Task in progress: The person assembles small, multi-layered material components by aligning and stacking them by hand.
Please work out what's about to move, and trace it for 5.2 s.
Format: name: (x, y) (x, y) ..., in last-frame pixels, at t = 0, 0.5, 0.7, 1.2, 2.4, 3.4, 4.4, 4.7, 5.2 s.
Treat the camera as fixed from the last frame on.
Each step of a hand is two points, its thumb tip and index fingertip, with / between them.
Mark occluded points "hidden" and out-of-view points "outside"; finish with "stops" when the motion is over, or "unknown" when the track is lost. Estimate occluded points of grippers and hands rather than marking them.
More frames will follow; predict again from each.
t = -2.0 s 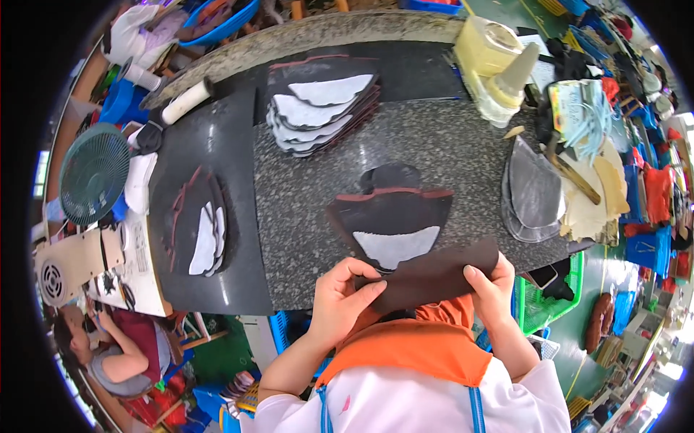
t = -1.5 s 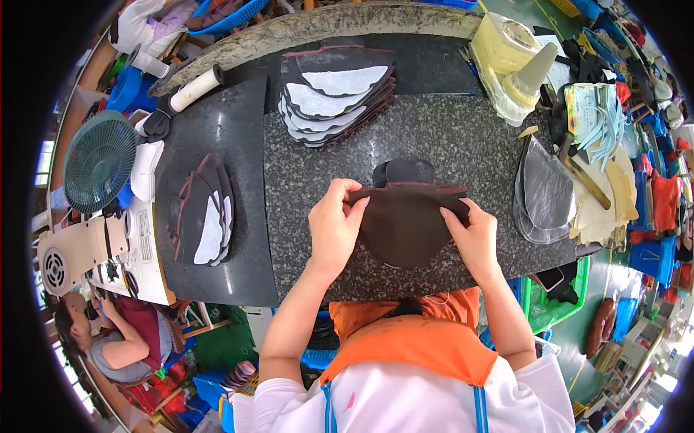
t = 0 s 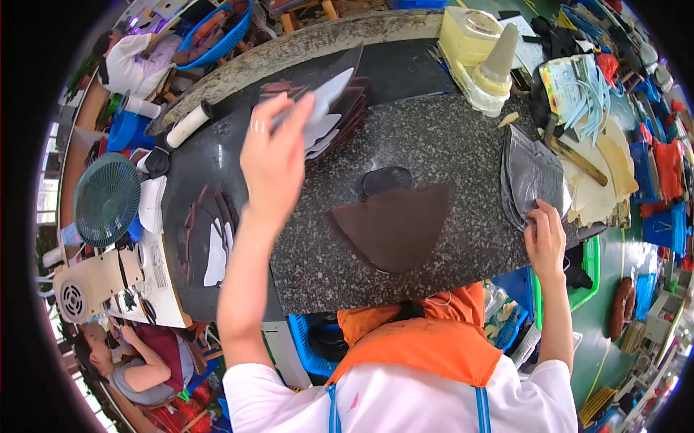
brown fabric piece: (534, 175) (522, 186) (447, 244) (432, 233) (425, 265) (384, 233) (392, 224) (393, 223) (399, 218)
black shoe upper with white patch: (320, 92) (386, 215) (382, 179) stops
left hand: (298, 127)/(312, 96) (401, 276)/(410, 250) (423, 249)/(423, 229) (402, 235)/(407, 221) (392, 278)/(352, 225) (344, 218)/(337, 218) (372, 270)/(382, 242) stops
right hand: (536, 226)/(535, 211) (477, 228)/(477, 225) (432, 242)/(428, 239) (423, 248)/(425, 242) (475, 229)/(426, 227) (419, 215)/(421, 205) (420, 275)/(423, 270) (412, 277)/(412, 270) (405, 282)/(406, 275)

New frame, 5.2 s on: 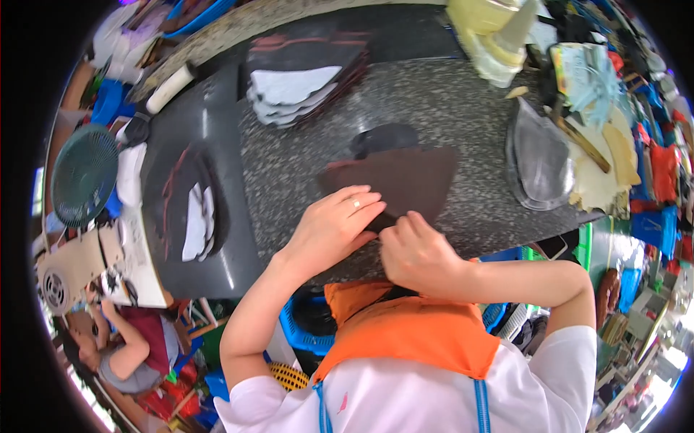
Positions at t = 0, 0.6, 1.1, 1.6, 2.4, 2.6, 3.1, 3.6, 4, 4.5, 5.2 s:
brown fabric piece: (401, 182) (387, 172) (384, 202) (347, 183) (344, 173) (352, 181) (357, 182) (349, 183) (341, 174) (336, 173) (359, 180)
green plastic basket: (573, 247) (573, 247) (573, 247) (573, 247) (580, 288) (619, 294) (685, 139) (597, 61) (599, 70) stops
blue plastic bin: hidden hidden hidden (555, 275) (555, 275) (555, 275) (555, 275) (555, 275) (555, 275) (524, 262) (503, 260)
left hand: (368, 237)/(382, 206) (372, 204)/(372, 196) (351, 244)/(371, 233) (334, 247)/(347, 221) (331, 243)/(341, 216) (331, 248)/(345, 222) (337, 247)/(351, 223) (333, 250)/(347, 226) (328, 241)/(342, 215) (326, 243)/(337, 218) (279, 119)/(293, 90)
right hand: (402, 254)/(404, 246) (411, 210)/(405, 175) (426, 273)/(413, 257) (529, 273)/(509, 270) (509, 312)/(504, 312) (551, 328)/(551, 326) (680, 212)/(677, 201) (650, 142)/(642, 142) (518, 268)/(515, 263) (458, 233)/(460, 234) (517, 193)/(526, 168)

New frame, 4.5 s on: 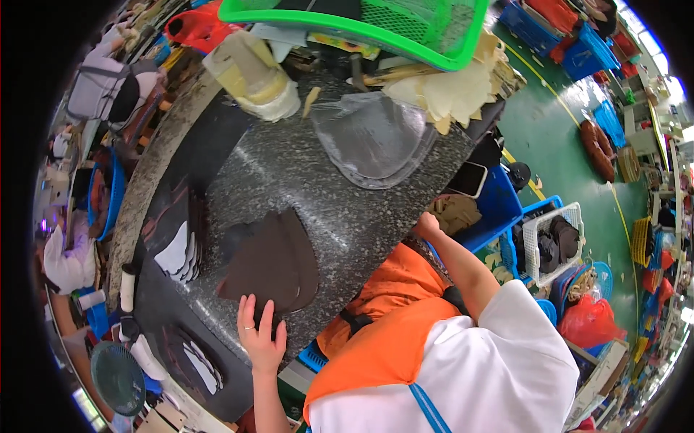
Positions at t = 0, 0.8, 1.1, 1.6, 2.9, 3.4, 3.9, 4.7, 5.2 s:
brown fabric piece: (264, 266) (283, 259) (283, 259) (283, 259) hidden hidden hidden hidden hidden
brown fabric piece: (371, 137) (365, 130) (374, 128) (375, 125) (305, 216) (280, 243) (272, 269) (274, 288) (280, 273)
black shoe upper with white patch: (170, 231) (177, 236) (233, 256) (263, 255) (236, 282) stops
blue plastic bin: (477, 211) (442, 238) stops
clear plastic backing film: hidden hidden hidden hidden hidden hidden hidden (295, 281) (345, 244)
left hand: (281, 324)/(272, 305) (195, 266)/(185, 245) (261, 297)/(251, 276) (273, 306)/(274, 273) (312, 266)/(306, 246) (291, 272)/(287, 264) (268, 277)/(269, 262) (243, 285)/(251, 274) (228, 272)/(237, 260)
right hand: (415, 224)/(418, 223) (375, 186)/(359, 161) (384, 180)/(376, 163) (376, 178)/(380, 172) (317, 257)/(316, 255) (297, 259)/(300, 257) (261, 259)/(252, 246) (307, 293)/(314, 292) (365, 211)/(353, 203)

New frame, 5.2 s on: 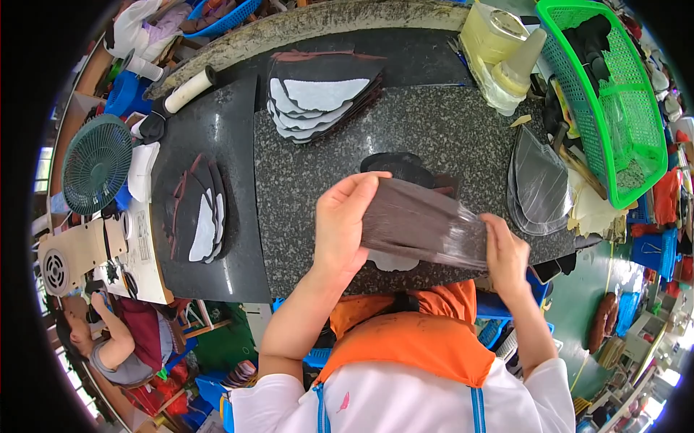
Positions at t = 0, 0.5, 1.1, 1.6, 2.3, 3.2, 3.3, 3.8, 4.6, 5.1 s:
brown fabric piece: (412, 220) (430, 246) (395, 247) (386, 226) (401, 220) hidden hidden hidden hidden hidden
brown fabric piece: (539, 181) (539, 181) (539, 181) (539, 181) (539, 181) (452, 231) (453, 221) (424, 236) (440, 259) (418, 256)
black shoe upper with white patch: (325, 77) (325, 77) (325, 77) (325, 77) (359, 114) (380, 187) stops
clear plastic backing film: (455, 236) (509, 245) (520, 258) hidden hidden hidden hidden hidden hidden hidden
clear plastic backing film: hidden hidden hidden hidden hidden hidden hidden (426, 243) (486, 230) (534, 255)
left hand: (368, 175)/(385, 173) (354, 230)/(388, 195) (350, 238)/(344, 239) (353, 226)/(352, 220) (329, 158)/(348, 127) (426, 241)/(432, 227) (429, 235)/(434, 219) (395, 208)/(407, 200) (437, 317)/(443, 269) (369, 250)/(368, 241)
right hand: (493, 227)/(490, 214) (489, 222)/(429, 211) (441, 233)/(439, 224) (424, 216)/(430, 204) (536, 221)/(538, 209) (440, 252)/(436, 247) (435, 251)/(432, 248) (426, 251)/(437, 252) (486, 231)/(432, 221) (473, 229)/(454, 227)

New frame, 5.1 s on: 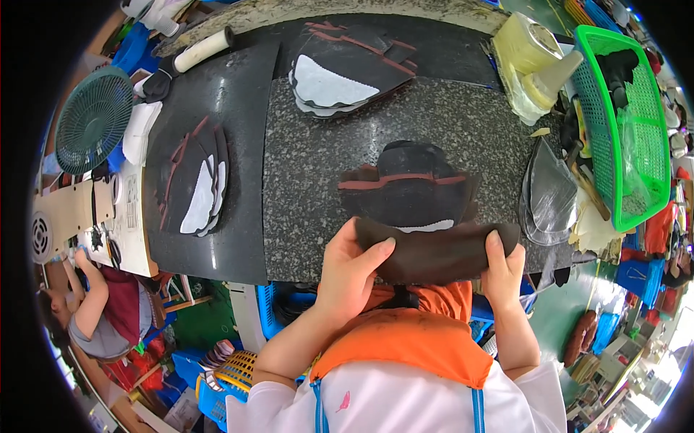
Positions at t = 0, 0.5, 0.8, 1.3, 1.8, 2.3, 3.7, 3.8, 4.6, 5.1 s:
brown fabric piece: (436, 252) (404, 226) (407, 220) (407, 211) (407, 211) hidden hidden hidden hidden hidden
brown fabric piece: (550, 193) (550, 193) (550, 193) (543, 186) (551, 191) (473, 227) (466, 206) (476, 211) (474, 255) (489, 275)
black shoe upper with white patch: (347, 67) (347, 67) (347, 67) (346, 66) (424, 184) stops
clear plastic backing film: hidden hidden hidden hidden hidden hidden (494, 261) (510, 276) hidden hidden
left hand: (388, 240)/(388, 230) (352, 201)/(345, 206) (389, 227)/(395, 210) (350, 118)/(365, 69) (410, 226)/(414, 185) (449, 234)/(454, 224) (455, 180)/(459, 179) (480, 256)/(487, 244) (407, 210)/(446, 232) (429, 218)/(451, 227)
right hand: (491, 232)/(471, 226) (445, 206)/(448, 200) (440, 203)/(446, 193) (535, 229)/(547, 204) (548, 229)/(549, 224) (456, 232)/(454, 225) (508, 250)/(513, 226) (501, 231)/(478, 217) (517, 241)/(486, 212) (533, 269)/(507, 252)

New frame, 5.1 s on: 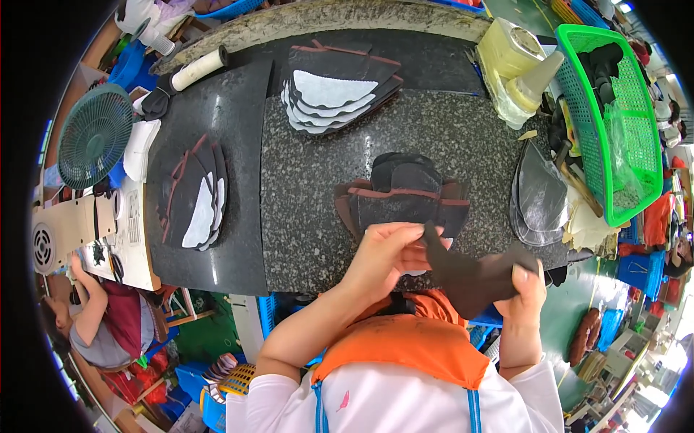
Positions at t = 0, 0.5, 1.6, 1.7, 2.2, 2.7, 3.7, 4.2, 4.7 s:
brown fabric piece: (477, 276) (452, 254) (408, 231) (406, 229) (428, 224) (428, 224) hidden hidden hidden
brown fabric piece: (540, 195) (540, 195) (540, 195) (540, 195) (540, 195) (536, 190) (476, 215) (473, 204) (421, 228)
black shoe upper with white patch: (340, 74) (340, 74) (340, 74) (340, 74) (340, 74) (345, 82) (407, 196) stops
left hand: (419, 225)/(442, 233) (402, 256)/(399, 246) (367, 211)/(360, 186) (365, 209)/(359, 184) (383, 196)/(393, 161) (321, 121)/(327, 107) (433, 251)/(443, 227) (445, 232)/(449, 215) (400, 195)/(411, 193)
right hand: (522, 268)/(496, 254) (518, 249)/(501, 234) (447, 226)/(452, 221) (447, 223)/(452, 218) (491, 207)/(504, 205) (526, 228)/(533, 216) (452, 238)/(449, 234) (449, 242)/(443, 240) (439, 249)/(447, 261)

